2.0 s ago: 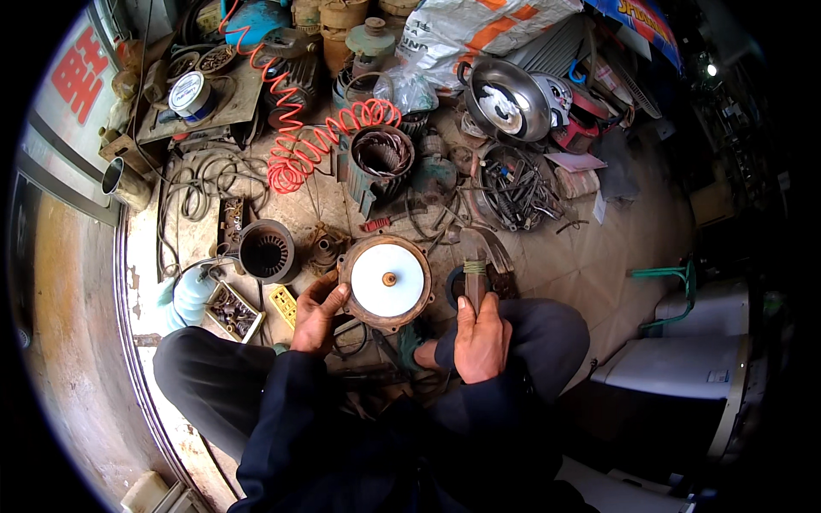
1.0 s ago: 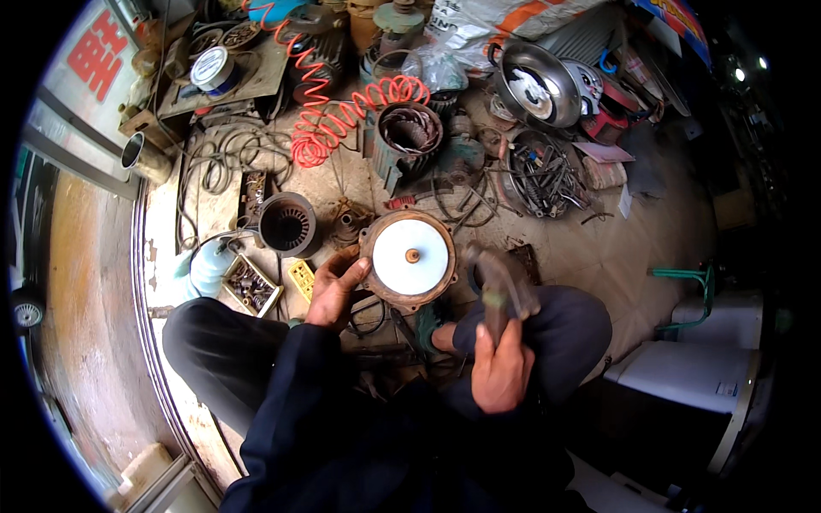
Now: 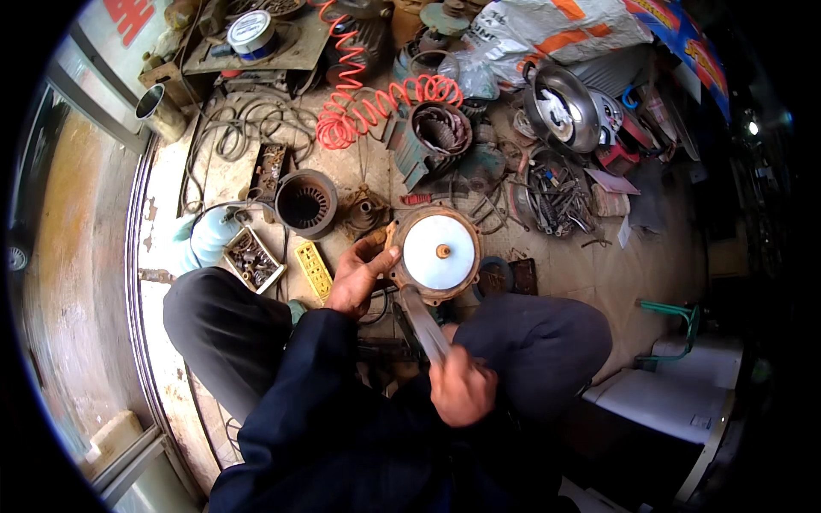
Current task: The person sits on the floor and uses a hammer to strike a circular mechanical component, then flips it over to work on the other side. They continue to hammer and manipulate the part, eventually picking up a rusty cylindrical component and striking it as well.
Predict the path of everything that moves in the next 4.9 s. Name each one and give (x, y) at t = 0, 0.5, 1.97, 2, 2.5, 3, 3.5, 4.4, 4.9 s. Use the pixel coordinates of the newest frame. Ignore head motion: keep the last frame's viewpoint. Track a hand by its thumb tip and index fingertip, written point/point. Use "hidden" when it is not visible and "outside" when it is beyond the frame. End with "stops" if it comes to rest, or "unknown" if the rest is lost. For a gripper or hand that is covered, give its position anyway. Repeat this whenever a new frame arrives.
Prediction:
claw hammer: (426, 328) (501, 357) (493, 328) (493, 328) (486, 325) (489, 323) (498, 314) (495, 279) hidden
left hand: (396, 251)/(390, 240) (392, 250)/(391, 240) (387, 253)/(374, 235) (386, 254)/(372, 236) (437, 300)/(402, 219) (449, 294)/(403, 219) (436, 292)/(381, 231) (447, 289)/(388, 230) (445, 290)/(383, 240)
right hand: (430, 358)/(445, 358) (473, 368)/(493, 358) (476, 341)/(471, 334) (475, 342)/(470, 333) (466, 343)/(466, 346) (466, 342)/(466, 337) (481, 326)/(474, 327) (479, 301)/(456, 306) (490, 304)/(463, 310)

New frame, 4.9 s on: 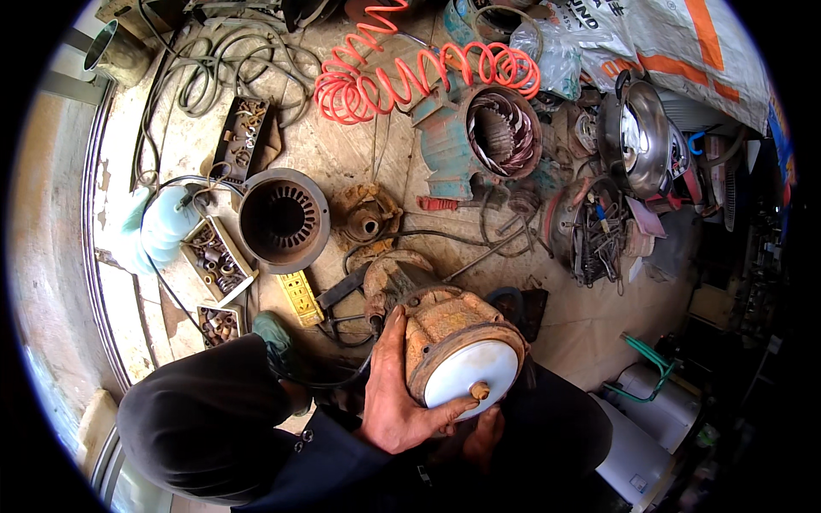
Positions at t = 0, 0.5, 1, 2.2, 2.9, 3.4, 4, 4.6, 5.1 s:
claw hammer: hidden hidden hidden (481, 399) (490, 401) (485, 403) (477, 401) (399, 381) (385, 348)
left hand: (464, 401)/(393, 312) (470, 401)/(396, 314) (467, 400)/(398, 313) (442, 377)/(389, 311) (437, 381)/(381, 313) (443, 383)/(416, 318) (447, 376)/(413, 321) (394, 428)/(355, 332) unknown
right hand: (505, 404)/(470, 384) (507, 405)/(474, 384) (505, 405)/(470, 385) (477, 395)/(459, 393) (470, 407)/(469, 406) (461, 414)/(462, 413) (454, 411)/(457, 409) (383, 399)/(388, 394) (378, 380)/(386, 352)

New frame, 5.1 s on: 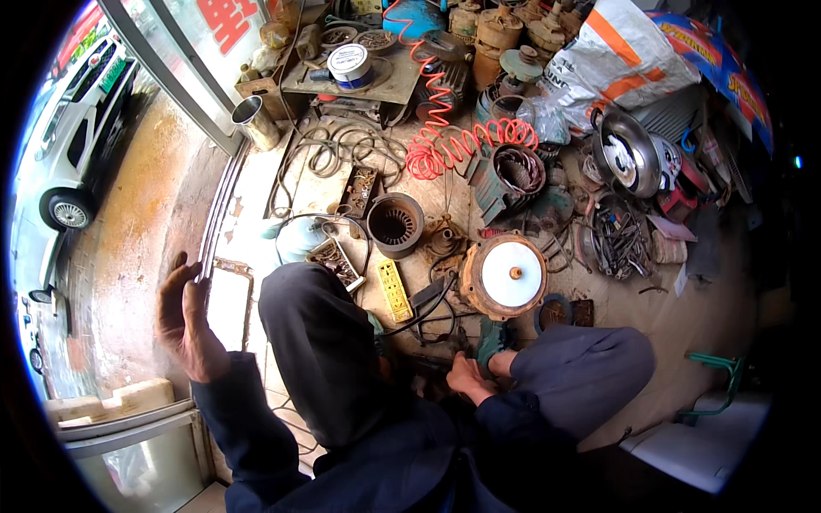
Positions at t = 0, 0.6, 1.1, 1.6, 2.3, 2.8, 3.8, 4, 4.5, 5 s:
claw hammer: (459, 346) (446, 374) stops
left hand: (186, 285)/(185, 265) (362, 253)/(360, 238) (405, 306)/(397, 282) (405, 310)/(403, 281) (449, 340)/(455, 274) (447, 354)/(459, 287) (459, 356)/(495, 313) (467, 353)/(499, 313) (465, 380)/(466, 375) (473, 401)/(466, 396)
right hand: (453, 373)/(460, 353) (506, 339)/(515, 329) (549, 281)/(554, 258) (582, 291)/(594, 258) (591, 280)/(602, 252) (590, 274)/(605, 270) (578, 271)/(591, 264) (578, 273)/(592, 262) (572, 282)/(585, 269) (493, 379)/(502, 375)

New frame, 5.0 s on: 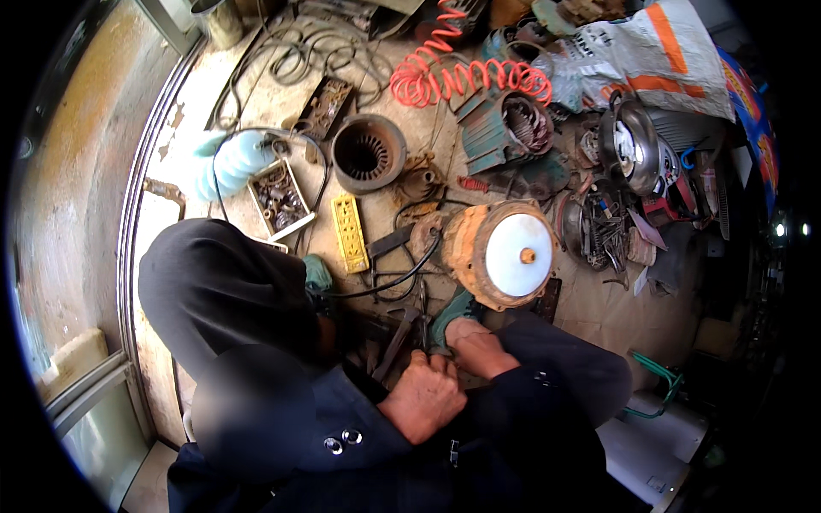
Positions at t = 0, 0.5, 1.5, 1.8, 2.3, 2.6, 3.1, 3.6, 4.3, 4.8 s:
left hand: (443, 395)/(435, 387) (431, 391)/(426, 379) (429, 360)/(423, 360) (418, 352)/(410, 353) (397, 336)/(386, 330) (394, 321)/(378, 311) (445, 303)/(425, 217) (482, 274)/(460, 179) (496, 291)/(480, 193) (503, 307)/(460, 198)
right hand: (454, 355)/(463, 351) (390, 343)/(402, 345) (455, 378)/(468, 369) (432, 379)/(441, 375) (432, 379)/(430, 371) (427, 379)/(423, 372) (412, 369)/(408, 367) (397, 365)/(393, 365) (402, 363)/(398, 363) (404, 371)/(403, 372)

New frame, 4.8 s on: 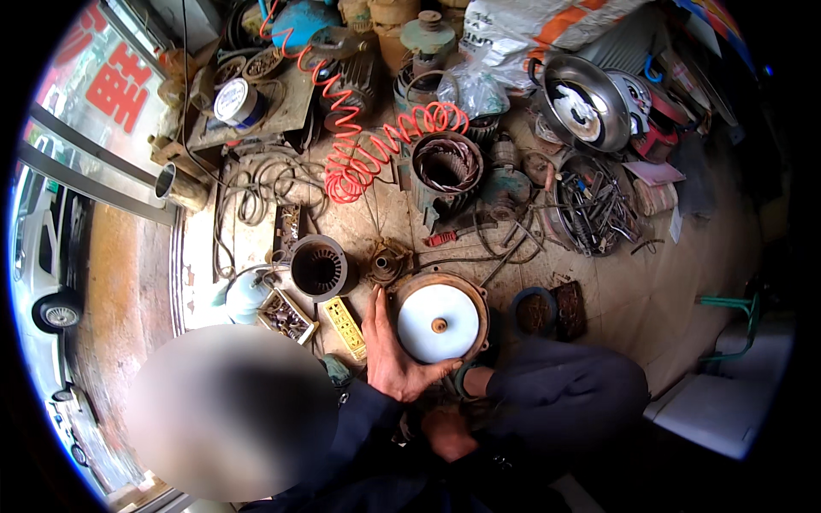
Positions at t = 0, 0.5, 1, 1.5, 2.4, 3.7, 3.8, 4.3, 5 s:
claw hammer: hidden hidden hidden hidden (507, 399) (468, 380) (467, 380) (472, 380) (510, 376)
left hand: (458, 365)/(376, 290) (445, 353)/(391, 291) (446, 351)/(392, 291) (444, 347)/(394, 294) (442, 357)/(395, 265) (444, 351)/(395, 262) (446, 352)/(397, 263) (443, 351)/(396, 263) (441, 360)/(394, 261)

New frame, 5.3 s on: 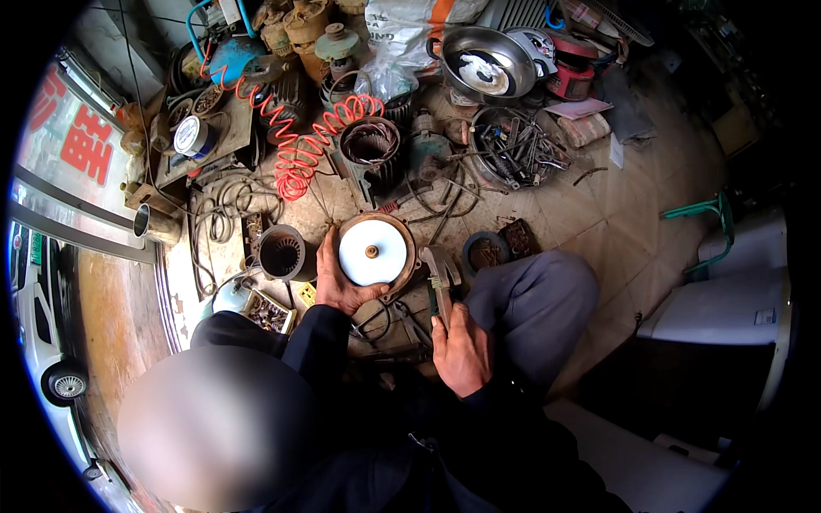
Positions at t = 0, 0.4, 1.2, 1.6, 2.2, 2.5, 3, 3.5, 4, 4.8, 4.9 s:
claw hammer: (443, 294) (438, 298) (428, 290) (430, 291) (431, 293) (422, 338) hidden hidden hidden hidden hidden
rusty cylindrical pump cover: (335, 235) (335, 235) (335, 235) (335, 235) (335, 235) (335, 235) (335, 235) (337, 232) (331, 220) (285, 167) (272, 159)
left hand: (389, 294)/(331, 227) (391, 294)/(334, 225) (389, 292)/(330, 225) (391, 286)/(337, 224) (391, 283)/(336, 228) (334, 256)/(317, 244) (346, 262)/(334, 250) (349, 240)/(343, 241) (335, 229)/(327, 224) (274, 148)/(266, 138) (268, 138)/(259, 127)
right hand: (434, 321)/(449, 315) (431, 326)/(447, 323) (433, 321)/(449, 321) (433, 320)/(450, 321) (432, 325)/(450, 323) (436, 368)/(445, 360) (413, 366)/(418, 361) (398, 371)/(403, 364) (396, 367)/(397, 359) (381, 357)/(385, 345) (379, 325)/(389, 310)

